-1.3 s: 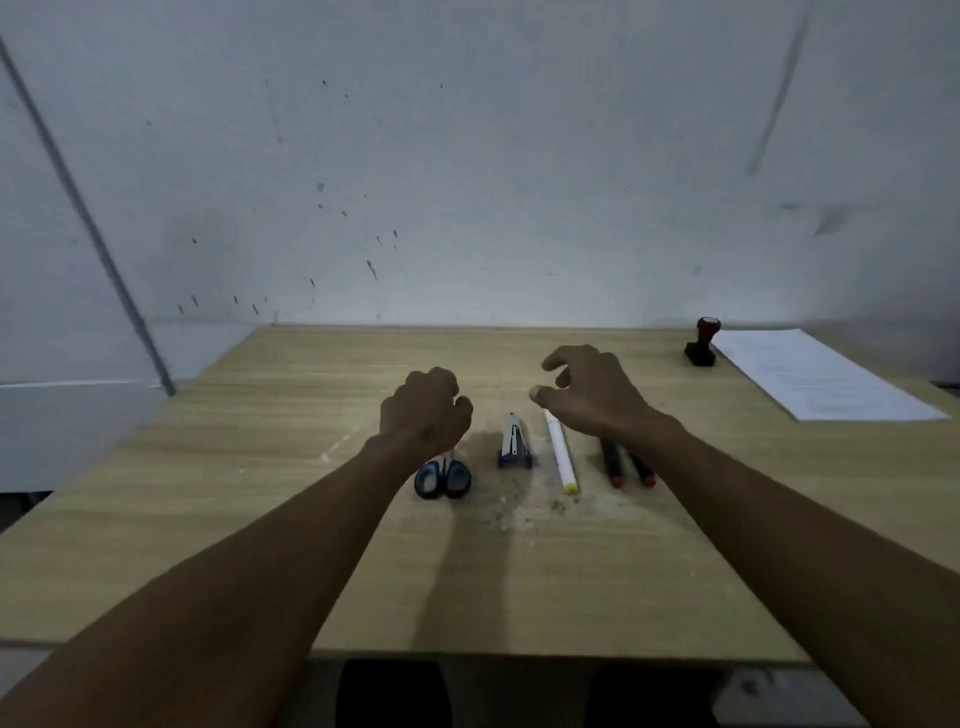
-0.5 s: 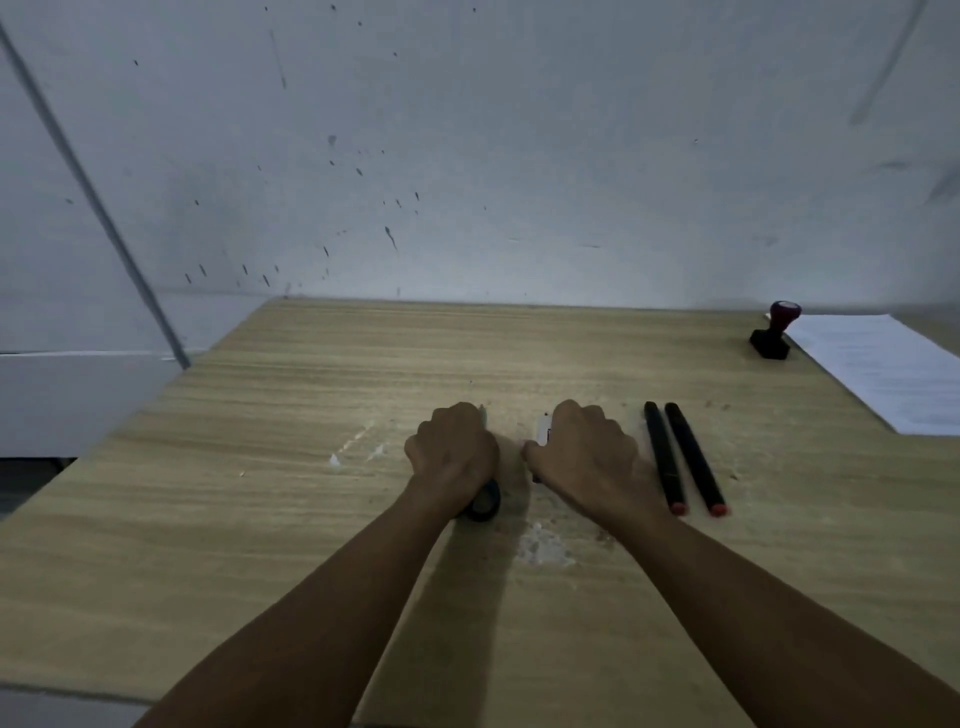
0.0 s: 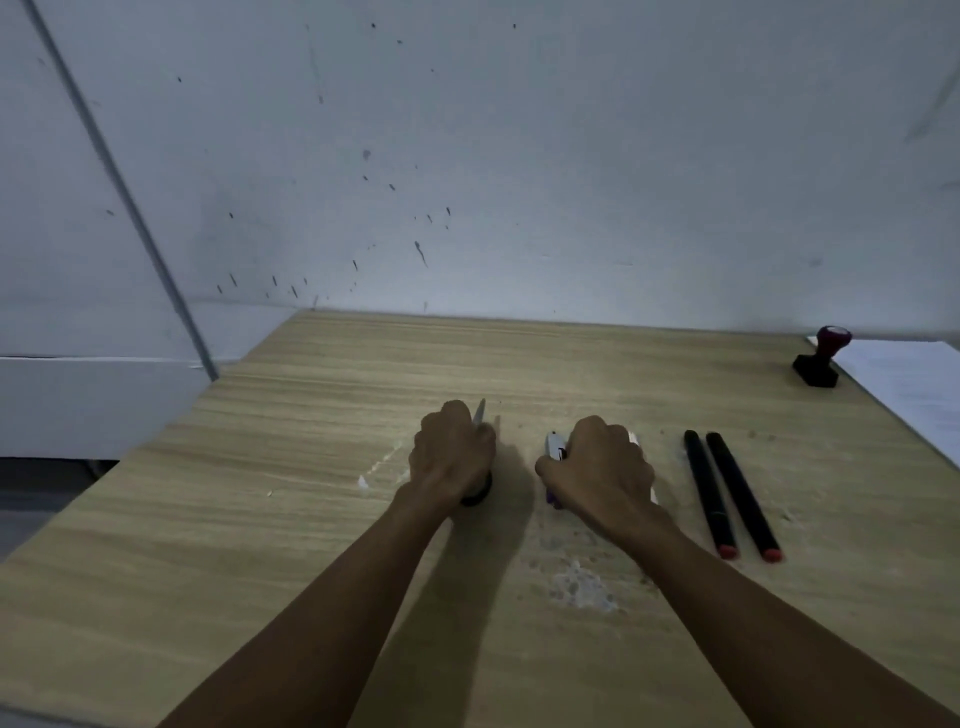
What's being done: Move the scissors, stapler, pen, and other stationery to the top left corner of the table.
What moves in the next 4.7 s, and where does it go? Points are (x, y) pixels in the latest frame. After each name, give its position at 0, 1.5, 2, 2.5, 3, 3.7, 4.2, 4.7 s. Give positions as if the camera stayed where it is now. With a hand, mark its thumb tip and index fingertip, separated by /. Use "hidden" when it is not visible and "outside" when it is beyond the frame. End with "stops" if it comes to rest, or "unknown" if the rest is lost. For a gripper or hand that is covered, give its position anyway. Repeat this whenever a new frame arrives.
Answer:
blue-handled scissors: (478, 450) (316, 328) (309, 332) (297, 339) stops
small metal stapler: (555, 461) (336, 330) stops
white marker with yellow end: (642, 459) (642, 459) (642, 459) (642, 459) (642, 459) (664, 497) (648, 472) (582, 426)
black marker with red end: (710, 494) (710, 494) (710, 494) (710, 494) (710, 494) (710, 494) (692, 470) (655, 445)
left hand: (481, 420)/(465, 432) (312, 324)/(308, 333) (299, 319)/(299, 331) (337, 310)/(340, 303) (489, 383)/(499, 382) (675, 486)/(625, 459) (643, 450)/(611, 463) (569, 416)/(570, 442)
right hand: (551, 458)/(572, 469) (332, 327)/(339, 319) (321, 324)/(335, 319) (379, 331)/(392, 324) (518, 401)/(523, 390) (714, 477)/(732, 480) (696, 482)/(726, 470) (649, 449)/(670, 471)

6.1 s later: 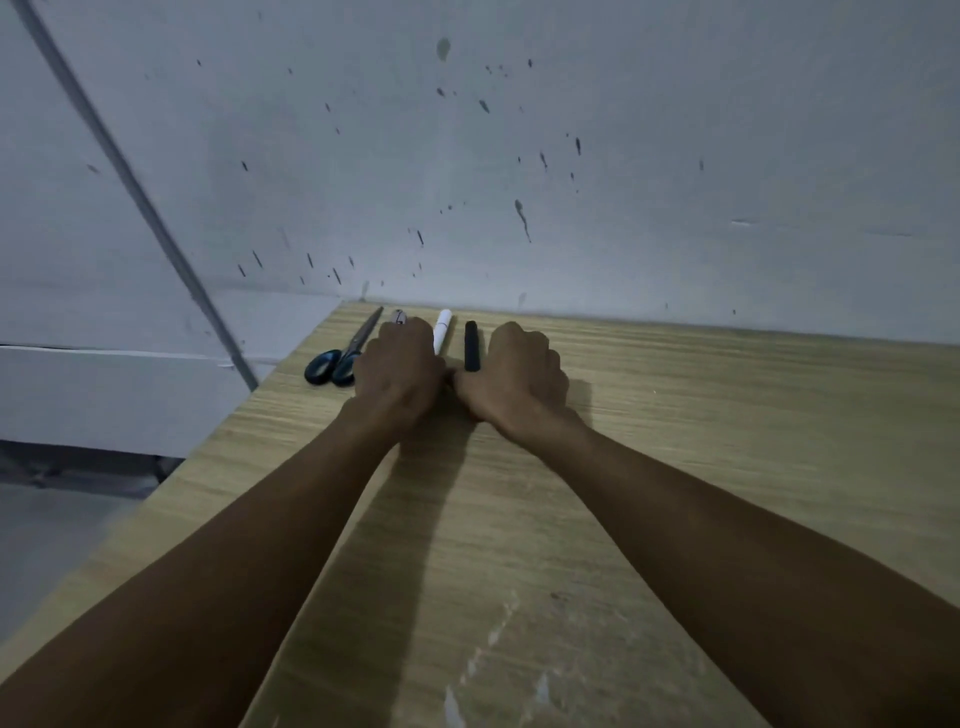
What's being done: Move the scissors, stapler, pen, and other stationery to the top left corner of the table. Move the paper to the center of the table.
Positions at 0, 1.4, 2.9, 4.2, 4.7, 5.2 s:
white marker with yellow end: (439, 336) (425, 364) stops
black marker with red end: outside outside (573, 391) (532, 339) (525, 381) (525, 381)
left hand: (435, 352)/(419, 342) (917, 571)/(916, 558) (558, 414)/(548, 429) (538, 368)/(517, 359) (829, 463)/(813, 430) outside
right hand: (453, 370)/(489, 364) outside (707, 538)/(727, 496) (696, 462)/(706, 435) (959, 573)/outside outside

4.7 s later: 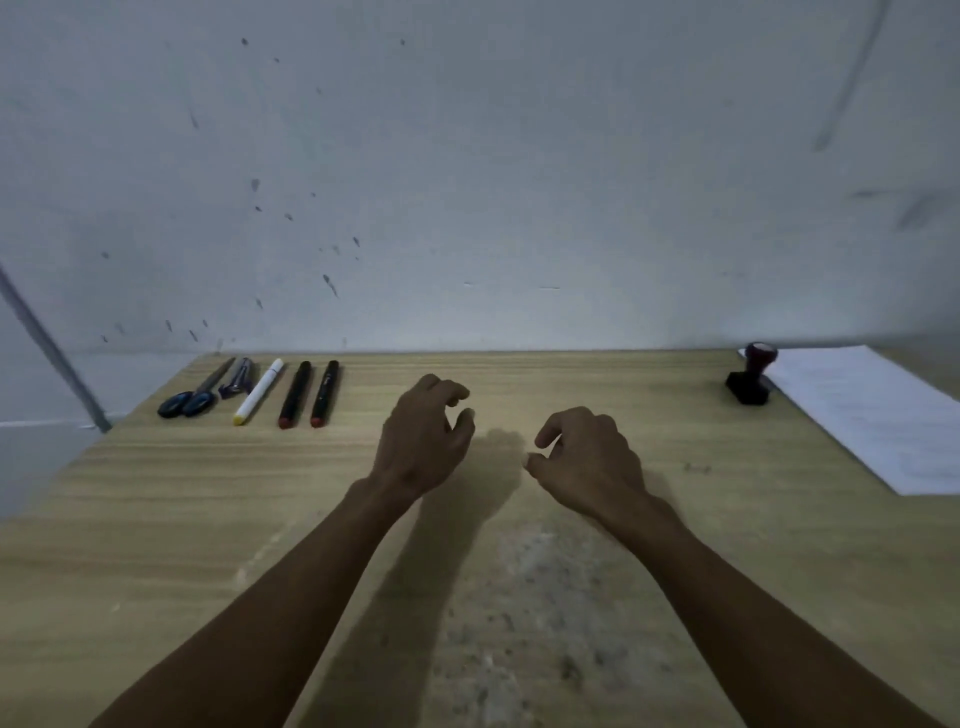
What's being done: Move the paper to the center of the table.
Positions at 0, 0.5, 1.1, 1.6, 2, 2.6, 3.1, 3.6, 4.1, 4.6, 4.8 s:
stack of printed papers: (870, 413) (870, 413) (870, 413) (876, 430) (889, 440) (948, 369) (744, 319) (520, 383) (520, 440) (515, 565) (511, 567)
printed paper sheet: (870, 413) (870, 413) (870, 413) (883, 429) (896, 439) (956, 369) (749, 319) (521, 384) (520, 441) (515, 567) (511, 568)
left hand: (470, 410)/(467, 394) (707, 474)/(702, 457) (904, 450)/(896, 432) (941, 414)/(932, 408) (911, 433)/(920, 427) (939, 426)/(922, 414) (703, 372)/(724, 336) (419, 479)/(434, 431) (397, 517)/(410, 502) (412, 625)/(387, 621) (411, 640)/(380, 622)
right hand: (522, 454)/(537, 438) (743, 504)/(764, 489) outside outside outside outside (940, 460)/outside (650, 460)/(655, 419) (639, 526)/(613, 498) (623, 640)/(626, 631) (615, 646)/(635, 623)

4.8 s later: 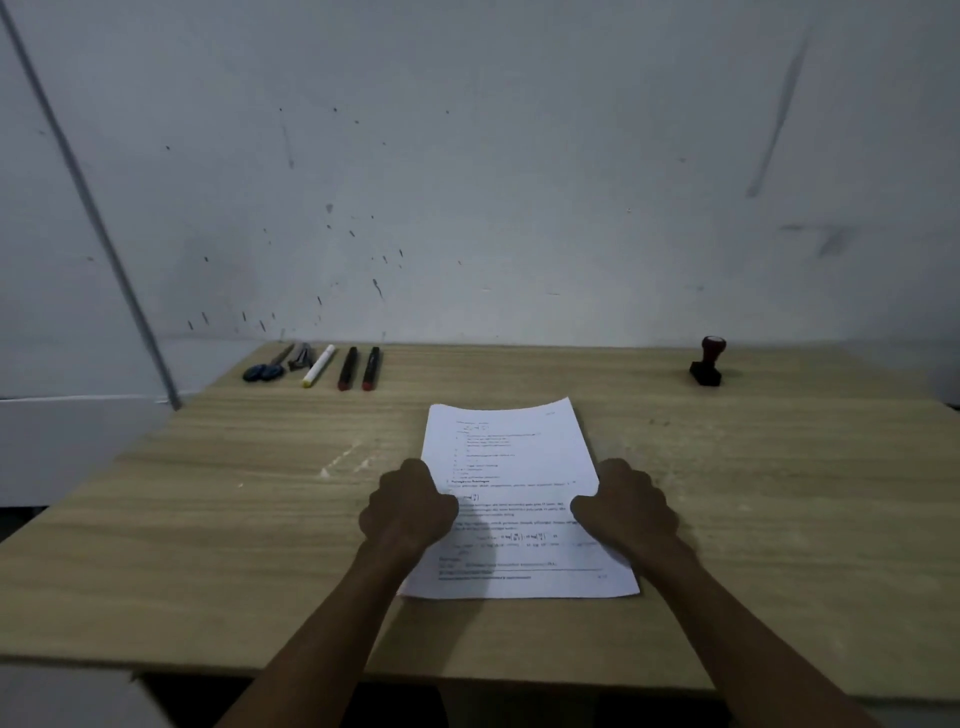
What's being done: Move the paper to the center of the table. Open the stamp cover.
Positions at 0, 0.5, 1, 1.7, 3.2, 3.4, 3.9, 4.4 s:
red-handled rubber stamp: (708, 362) (708, 362) (708, 362) (710, 359) (666, 463) (665, 468) (665, 471) (679, 462)
black stamp cover: (705, 380) (705, 380) (705, 380) hidden (647, 493) (641, 490) (646, 497) (648, 473)
left hand: (445, 495)/(424, 484) (450, 485)/(422, 470) (589, 415)/(580, 401) (646, 377)/(644, 370) (675, 505)/(646, 439) (681, 511)/(646, 440) (681, 518)/(630, 435) (676, 493)/(637, 432)
right hand: (579, 502)/(594, 492) (580, 491)/(601, 471) (628, 433)/(651, 416) (693, 352)/(725, 338) (653, 453)/(671, 429) (649, 458)/(669, 439) (652, 453)/(658, 448) (679, 431)/(678, 431)

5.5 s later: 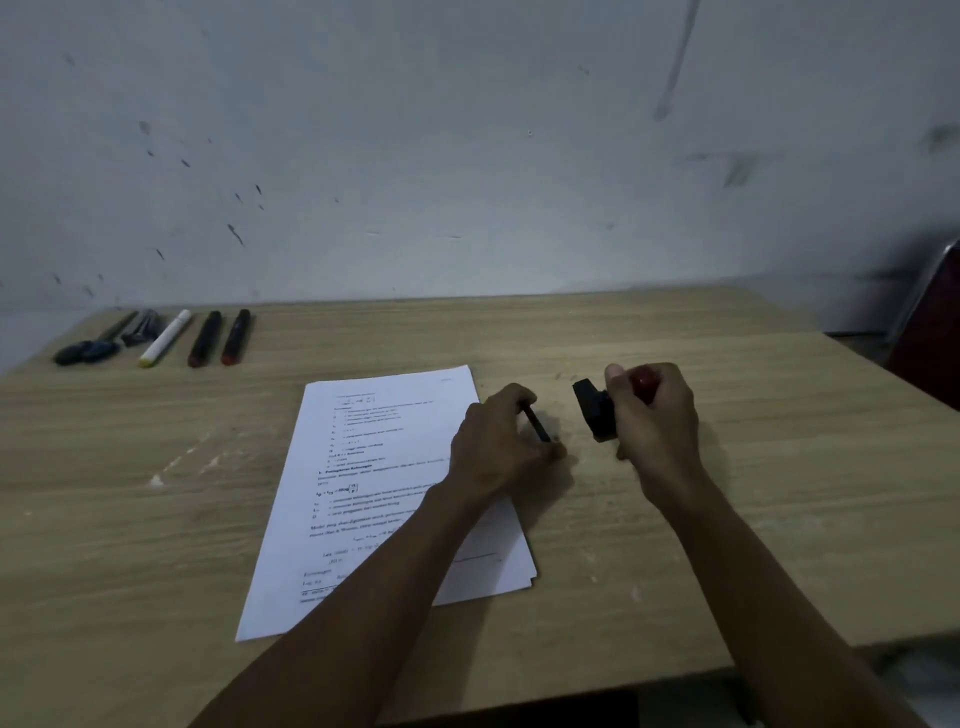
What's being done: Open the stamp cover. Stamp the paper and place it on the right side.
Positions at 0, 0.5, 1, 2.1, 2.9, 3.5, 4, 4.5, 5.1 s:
red-handled rubber stamp: (615, 399) (613, 404) (545, 412) (462, 432) (427, 426) (424, 432) (423, 428) (442, 417) (566, 410)
black stamp cover: (537, 425) (554, 436) hidden hidden (529, 443) stops
left hand: (572, 446)/(536, 396) (575, 450)/(542, 408) (374, 395)/(359, 383) (335, 473)/(307, 448) (395, 460)/(382, 421) (395, 459)/(383, 422) (396, 462)/(383, 425) (395, 464)/(380, 427) (433, 425)/(426, 406)
right hand: (614, 360)/(623, 373) (611, 365)/(624, 376) (537, 375)/(547, 388) (445, 401)/(473, 410) (415, 407)/(437, 401) (426, 412)/(443, 397) (426, 415)/(443, 400) (424, 394)/(450, 389) (548, 396)/(562, 390)

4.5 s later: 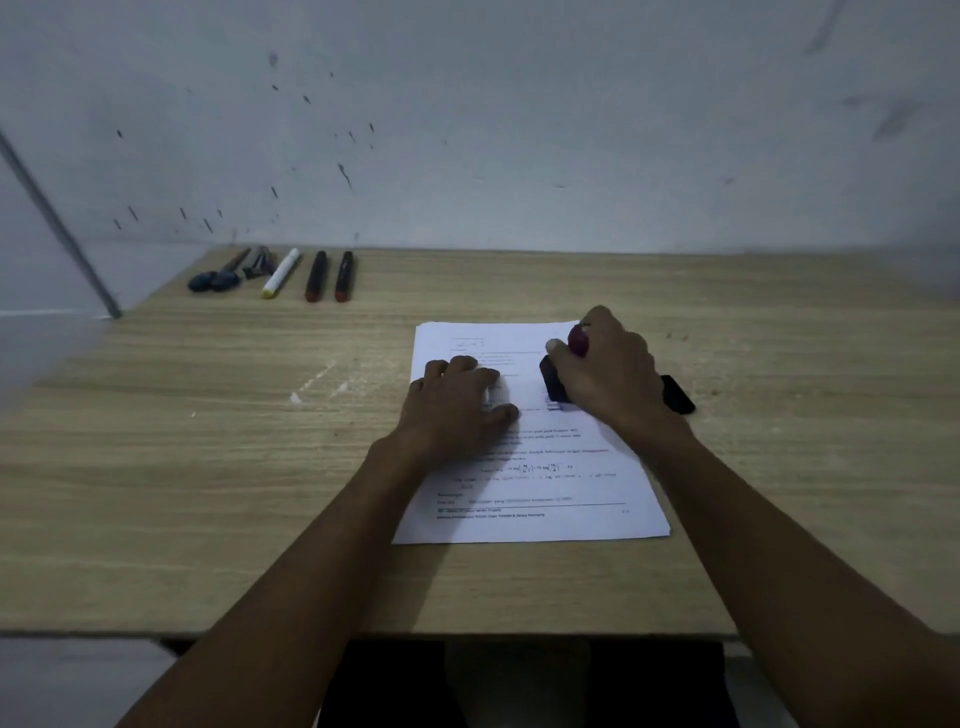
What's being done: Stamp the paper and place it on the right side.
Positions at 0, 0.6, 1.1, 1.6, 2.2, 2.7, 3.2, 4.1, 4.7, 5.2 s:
printed paper sheet: (522, 428) (522, 428) (522, 428) (522, 428) (522, 428) (522, 419) (534, 414) (627, 294) (892, 312) (886, 338)
red-handled rubber stamp: (569, 362) (700, 365) (677, 369) (680, 369) (690, 366) (690, 366) (690, 366) (690, 366) (690, 366) hidden
left hand: (515, 404)/(495, 369) (560, 368)/(551, 350) (537, 361)/(529, 343) (522, 360)/(515, 340) (456, 396)/(419, 385) (458, 396)/(418, 382) (459, 391)/(417, 380) (510, 264)/(493, 273) (780, 260)/(785, 270) (797, 301)/(798, 299)
right hand: (553, 337)/(576, 335) (681, 350)/(696, 345) (656, 350)/(669, 333) (653, 358)/(686, 324) (584, 414)/(628, 422) (598, 411)/(612, 417) (631, 384)/(625, 395) (789, 262)/(774, 270) outside outside

